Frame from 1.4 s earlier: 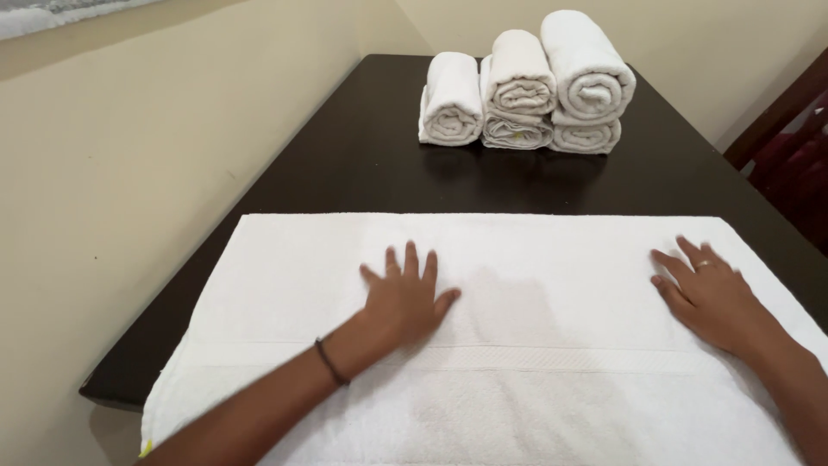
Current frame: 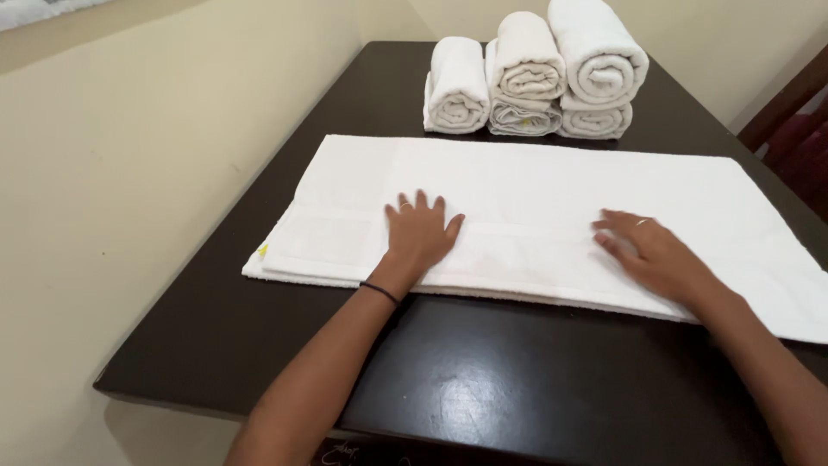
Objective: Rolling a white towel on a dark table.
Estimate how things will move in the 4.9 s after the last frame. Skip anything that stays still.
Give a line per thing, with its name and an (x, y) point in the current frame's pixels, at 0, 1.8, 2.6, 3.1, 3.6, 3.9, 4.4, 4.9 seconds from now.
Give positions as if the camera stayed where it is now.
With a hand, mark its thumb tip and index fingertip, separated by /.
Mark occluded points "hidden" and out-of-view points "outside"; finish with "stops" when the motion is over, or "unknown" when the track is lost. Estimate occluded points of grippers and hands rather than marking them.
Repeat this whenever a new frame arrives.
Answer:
left hand: (463, 222)/(440, 204) (305, 221)/(284, 223) (482, 268)/(481, 260) (504, 309)/(497, 252) (502, 304)/(504, 255) (483, 292)/(509, 269) (494, 279)/(510, 267) (506, 297)/(504, 288)
right hand: (603, 237)/(601, 228) (765, 234)/(775, 240) (656, 231)/(655, 218) (518, 303)/(514, 267) (540, 300)/(515, 275) (569, 299)/(529, 267) (549, 289)/(544, 267) (542, 295)/(546, 287)

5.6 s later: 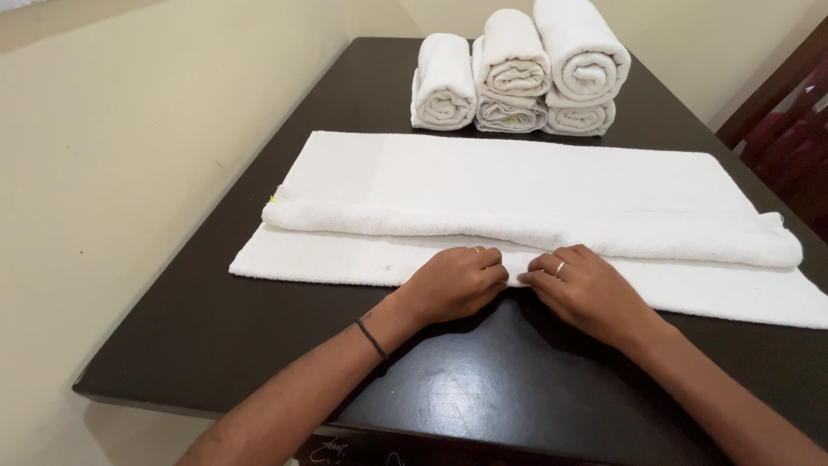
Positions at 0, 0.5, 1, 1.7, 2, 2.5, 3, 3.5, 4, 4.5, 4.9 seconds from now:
left hand: (502, 287)/(492, 284) (503, 287)/(490, 286) (501, 287)/(492, 285) (501, 286)/(492, 283) (501, 286)/(493, 281) (501, 285)/(493, 282) (500, 286)/(491, 283) (502, 289)/(495, 283) (483, 280)/(485, 278) (386, 279)/(393, 269) (306, 274)/(312, 262)
right hand: (538, 293)/(528, 279) (620, 309)/(613, 290) (683, 313)/(684, 296) (758, 320)/(763, 299) (717, 316)/(727, 300) (765, 309)/(748, 295) (820, 309)/(813, 315) (564, 300)/(561, 277) (518, 284)/(520, 275) (512, 285)/(520, 276) (510, 287)/(519, 277)

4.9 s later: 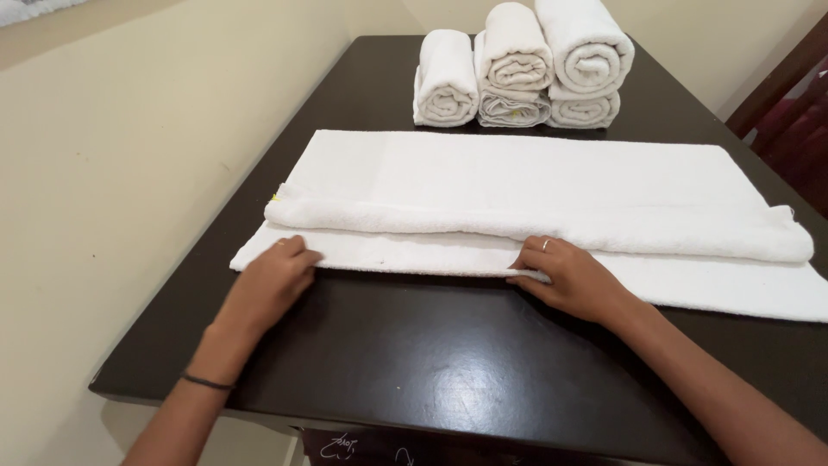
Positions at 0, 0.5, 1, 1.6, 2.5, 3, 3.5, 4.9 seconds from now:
left hand: (311, 272)/(316, 260) (215, 255)/(222, 251) (436, 207)/(432, 185) (436, 217)/(423, 207) (356, 282)/(345, 267) (285, 277)/(269, 278) (431, 255)/(417, 231) (357, 205)/(332, 187)
right hand: (513, 282)/(522, 272) (515, 281)/(524, 271) (590, 227)/(588, 216) (625, 223)/(651, 211) (759, 323)/(776, 313) unknown

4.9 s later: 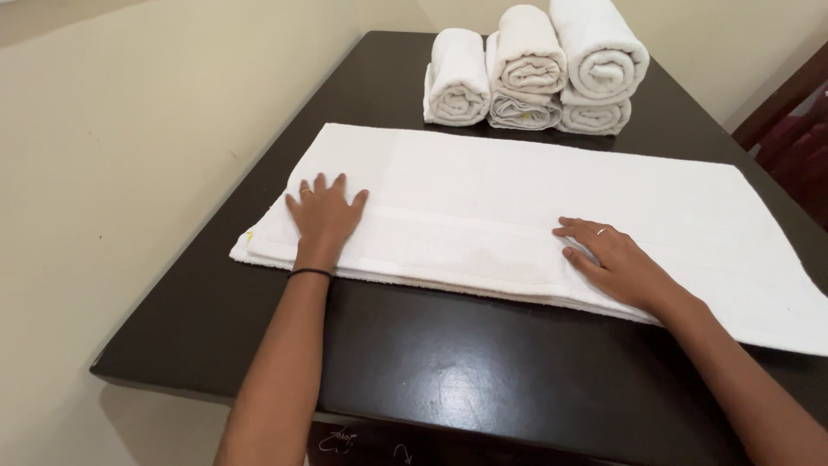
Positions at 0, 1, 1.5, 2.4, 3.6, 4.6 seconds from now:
left hand: (366, 196)/(341, 177) (289, 197)/(277, 203) (300, 199)/(287, 188) (402, 205)/(392, 192) (525, 292)/(538, 265) (411, 260)/(454, 238)
right hand: (567, 252)/(556, 235) (564, 251)/(554, 234) (564, 254)/(554, 238) (567, 253)/(555, 236) (543, 285)/(538, 255) (553, 293)/(520, 256)

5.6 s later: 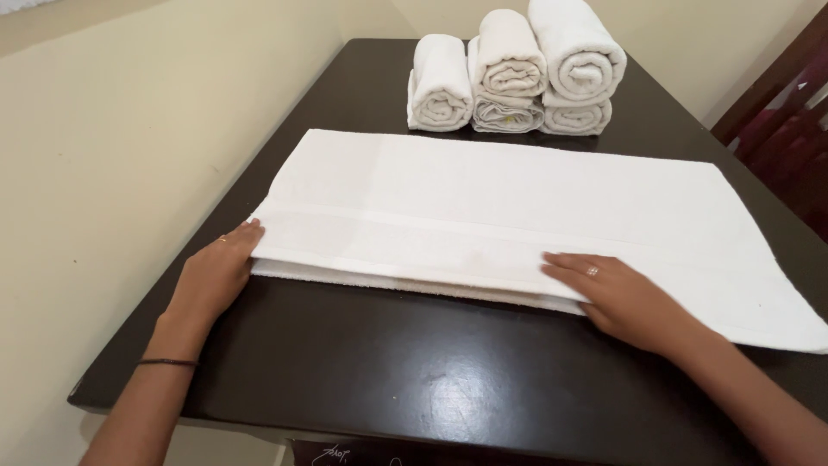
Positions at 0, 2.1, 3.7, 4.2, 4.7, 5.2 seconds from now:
large white bath towel: (514, 217) (512, 215) (508, 182) (507, 187) (509, 192) (512, 197)
left hand: (236, 253)/(257, 229) (388, 186)/(367, 142) (309, 212)/(331, 193) (250, 191)/(258, 182) (303, 173)/(311, 158) (457, 245)/(420, 249)

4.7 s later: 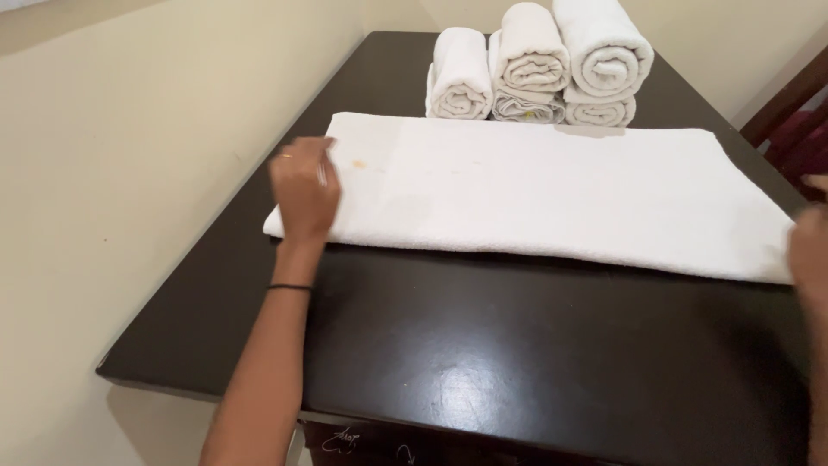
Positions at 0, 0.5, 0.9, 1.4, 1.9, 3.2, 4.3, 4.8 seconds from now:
large white bath towel: (530, 186) (533, 192) (564, 242) (567, 239) (564, 246) (525, 273) (515, 288) (511, 296)
left hand: (324, 163)/(333, 148) (475, 239)/(438, 242) (570, 380)/(548, 322) (419, 212)/(411, 186) (415, 201)/(387, 178) (471, 210)/(457, 186) (519, 225)/(474, 211) (501, 223)/(486, 208)
right hand: (768, 221)/(760, 213) (627, 224)/(636, 220) (686, 236)/(707, 241) (677, 234)/(698, 237) (576, 281)/(561, 235) (554, 245)/(554, 219) (570, 233)/(581, 207) (617, 214)/(630, 199)

